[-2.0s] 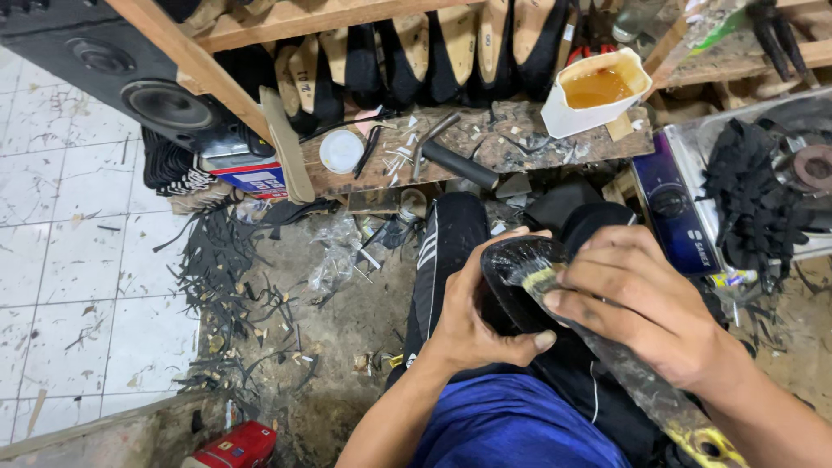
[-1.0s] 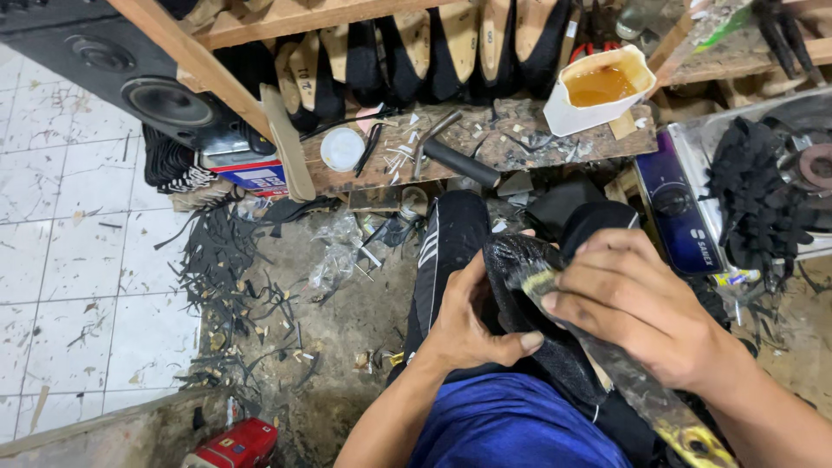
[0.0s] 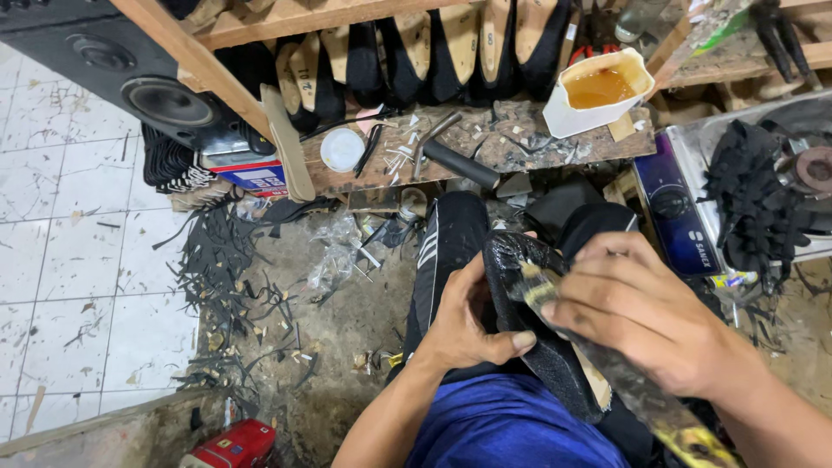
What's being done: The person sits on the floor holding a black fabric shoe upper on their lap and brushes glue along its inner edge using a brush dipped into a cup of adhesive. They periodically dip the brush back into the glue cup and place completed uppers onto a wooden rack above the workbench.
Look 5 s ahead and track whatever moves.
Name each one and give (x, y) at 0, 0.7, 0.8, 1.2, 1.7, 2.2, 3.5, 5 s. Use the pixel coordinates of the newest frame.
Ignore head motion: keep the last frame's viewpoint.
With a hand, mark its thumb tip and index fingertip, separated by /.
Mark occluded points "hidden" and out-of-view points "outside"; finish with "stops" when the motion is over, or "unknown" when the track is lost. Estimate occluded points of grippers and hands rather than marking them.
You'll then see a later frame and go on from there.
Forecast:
black shoe upper on wooden last: (543, 325) (546, 323) (541, 318) (541, 315) (512, 314) (500, 316) (490, 297) (506, 311)
glue brush with yellow-tipped handle: (624, 374) (661, 219) (655, 222) (653, 227) (684, 286) (717, 287) (634, 80) (666, 233)
left hand: (531, 340)/(527, 241) (537, 345)/(530, 246) (540, 342)/(527, 240) (537, 336)/(528, 240) (482, 300)/(510, 251) (467, 323)/(497, 251) (446, 254)/(464, 221) (500, 291)/(489, 223)
right hand: (578, 334)/(557, 299) (580, 263)/(584, 245) (578, 263)/(585, 243) (581, 260)/(584, 238) (603, 292)/(593, 268) (668, 288)/(678, 267) (625, 95)/(643, 93) (571, 230)/(580, 210)

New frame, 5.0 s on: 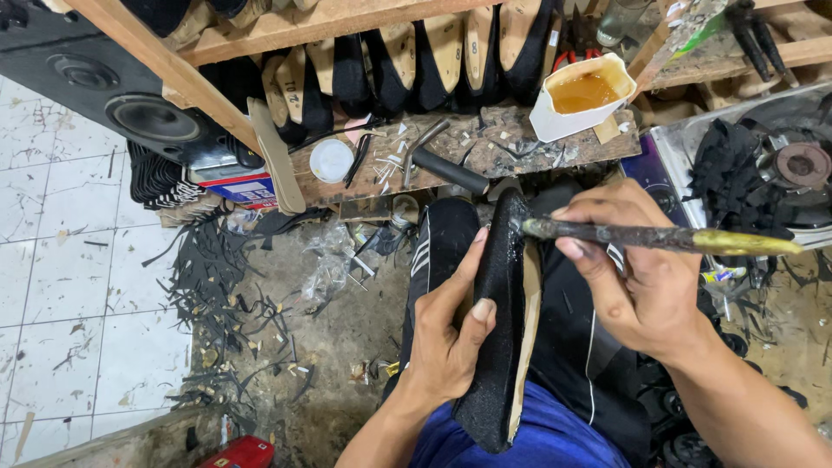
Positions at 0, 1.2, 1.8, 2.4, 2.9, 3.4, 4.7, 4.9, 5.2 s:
black shoe upper on wooden last: (501, 319) (495, 323) (495, 325) (495, 323) (489, 310) (447, 274) (495, 261) stops
glue brush with yellow-tipped handle: (654, 237) (619, 357) (601, 378) (593, 379) (606, 396) (606, 71) (620, 262) (631, 257) (634, 273)
left hand: (493, 299)/(480, 231) (463, 278)/(468, 221) (455, 275)/(474, 218) (452, 265)/(471, 216) (442, 251)/(462, 215) (399, 266)/(464, 259) (467, 281)/(463, 219) stops
right hand: (561, 236)/(569, 216) (555, 328)/(548, 290) (553, 338)/(537, 308) (550, 337)/(539, 312) (550, 361)/(537, 340) (589, 94)/(603, 87) (547, 249)/(547, 225) (548, 248)/(546, 223) (554, 264)/(550, 241)

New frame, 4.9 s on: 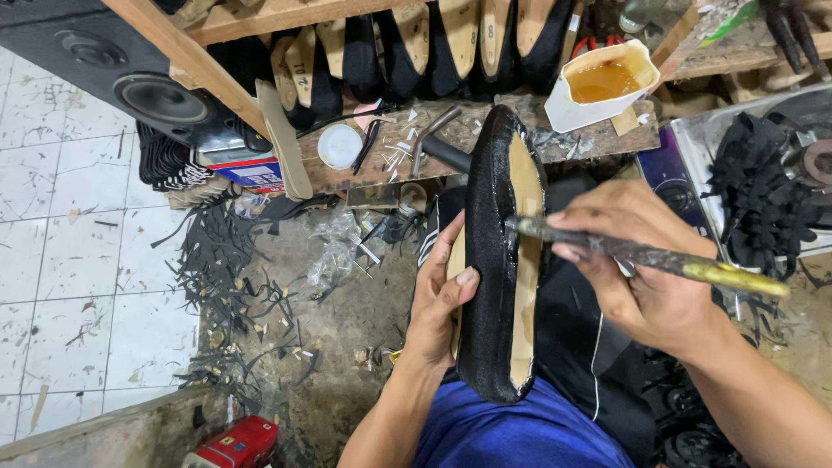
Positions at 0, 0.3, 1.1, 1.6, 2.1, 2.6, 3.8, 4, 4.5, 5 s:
black shoe upper on wooden last: (501, 256) (502, 251) (501, 246) (498, 239) (500, 235) (496, 235) (501, 258) (493, 239) (466, 213) (467, 220)
glue brush with yellow-tipped handle: (647, 256) (650, 273) (649, 297) (656, 343) (643, 388) (603, 439) (633, 166) (635, 152) (670, 54) (636, 61)
left hand: (476, 276)/(471, 213) (474, 275)/(470, 209) (472, 271)/(469, 203) (472, 263)/(464, 197) (472, 259)/(468, 197) (468, 258)/(463, 197) (480, 301)/(452, 225) (485, 286)/(447, 218) (461, 246)/(440, 200) (458, 249)/(440, 210)
right hand: (560, 244)/(560, 218) (566, 260)/(564, 237) (570, 267)/(569, 252) (564, 300)/(566, 285) (559, 334)/(562, 310) (572, 401)/(546, 361) (600, 188)/(572, 153) (594, 173)/(578, 148) (649, 71)/(655, 67) (625, 77)/(636, 68)

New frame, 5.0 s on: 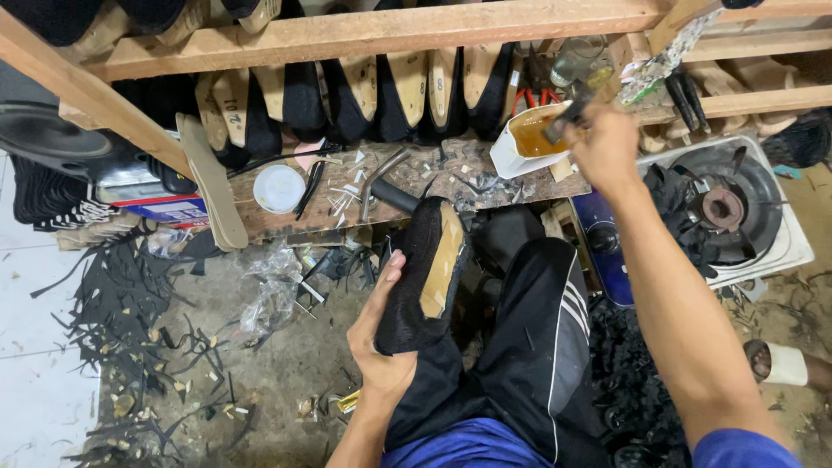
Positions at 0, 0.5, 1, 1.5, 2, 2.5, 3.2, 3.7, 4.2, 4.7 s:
black shoe upper on wooden last: (424, 276) (460, 270) (466, 297) (474, 305) (468, 303) (467, 303) (468, 308) (471, 312) (490, 341) (495, 353)
glue brush with yellow-tipped handle: (569, 114) (622, 285) (648, 340) (650, 303) (657, 380) (655, 377) (650, 345) (651, 407) (650, 431) (655, 434)
left hand: (416, 306)/(396, 266) (471, 308)/(450, 281) (473, 346)/(459, 324) (482, 361)/(468, 337) (474, 353)/(463, 331) (480, 355)/(462, 329) (476, 350)/(463, 329) (478, 351)/(464, 322) (489, 373)/(474, 315) (501, 396)/(481, 314)
right hand: (561, 128)/(569, 120) (549, 293)/(552, 279) (557, 341)/(554, 319) (564, 331)/(561, 309) (570, 394)/(569, 363) (570, 394)/(567, 363) (561, 353)/(563, 327) (565, 400)/(567, 375) (569, 409)/(566, 385) (567, 409)/(569, 383)

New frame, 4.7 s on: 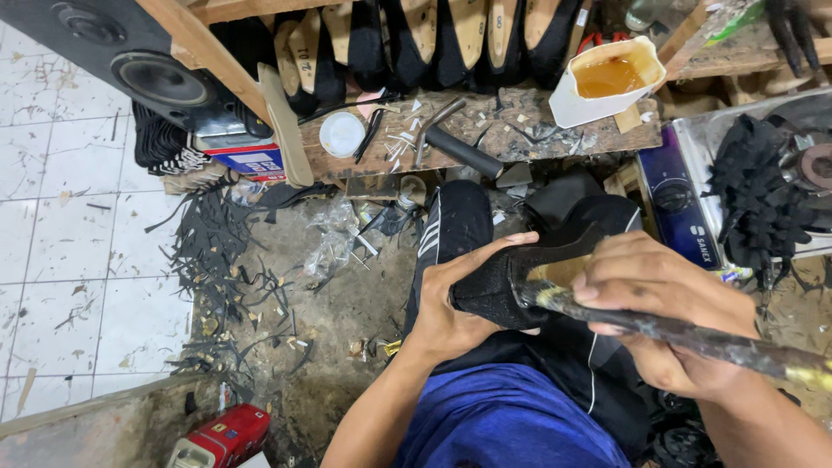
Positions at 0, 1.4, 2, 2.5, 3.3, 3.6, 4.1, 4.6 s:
black shoe upper on wooden last: (530, 276) (517, 299) (510, 300) (479, 269) (499, 269) (496, 271) (495, 274) (493, 278)
glue brush with yellow-tipped handle: (679, 335) (679, 285) (646, 311) (628, 56) (665, 219) (654, 256) (685, 255) (633, 306)
left hand: (533, 317)/(519, 237) (480, 290)/(477, 252) (470, 284)/(481, 240) (440, 226)/(490, 214) (469, 232)/(466, 188) (465, 244)/(455, 193) (471, 252)/(450, 199) (468, 254)/(449, 200)
right hand: (592, 312)/(596, 288) (582, 258)/(592, 232) (575, 277)/(570, 255) (609, 78)/(628, 73) (582, 193)/(601, 167) (574, 211)/(590, 187) (588, 215)/(606, 194) (561, 244)/(576, 219)

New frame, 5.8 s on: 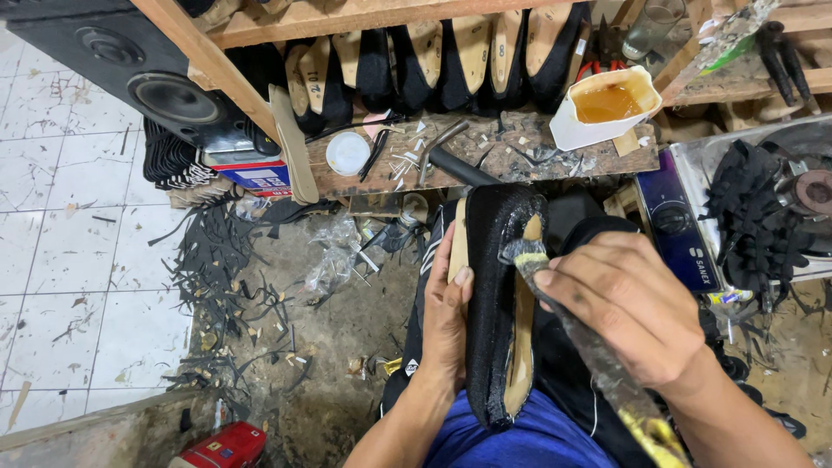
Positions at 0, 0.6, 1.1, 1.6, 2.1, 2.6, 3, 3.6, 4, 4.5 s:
black shoe upper on wooden last: (501, 304) (504, 304) (497, 301) (501, 296) (502, 291) (511, 298) (507, 303) (480, 274) (471, 263) (597, 263)
glue brush with yellow-tipped handle: (601, 358) (598, 365) (583, 390) (592, 385) (601, 410) (656, 247) (669, 220) (573, 307) (687, 257) (655, 157)
left hand: (469, 270)/(459, 222) (466, 261)/(466, 218) (458, 256)/(462, 216) (461, 257)/(464, 217) (464, 251)/(465, 211) (475, 257)/(471, 214) (475, 257)/(476, 217) (449, 224)/(491, 231) (432, 218)/(469, 212) (523, 315)/(519, 241)
right hand: (540, 301)/(549, 269) (539, 310)/(543, 278) (540, 343)/(534, 310) (545, 333)/(542, 308) (541, 350)/(537, 328) (569, 265)/(571, 247) (578, 220)/(582, 204) (532, 318)/(518, 307) (639, 262)/(638, 246) (622, 166)/(616, 128)

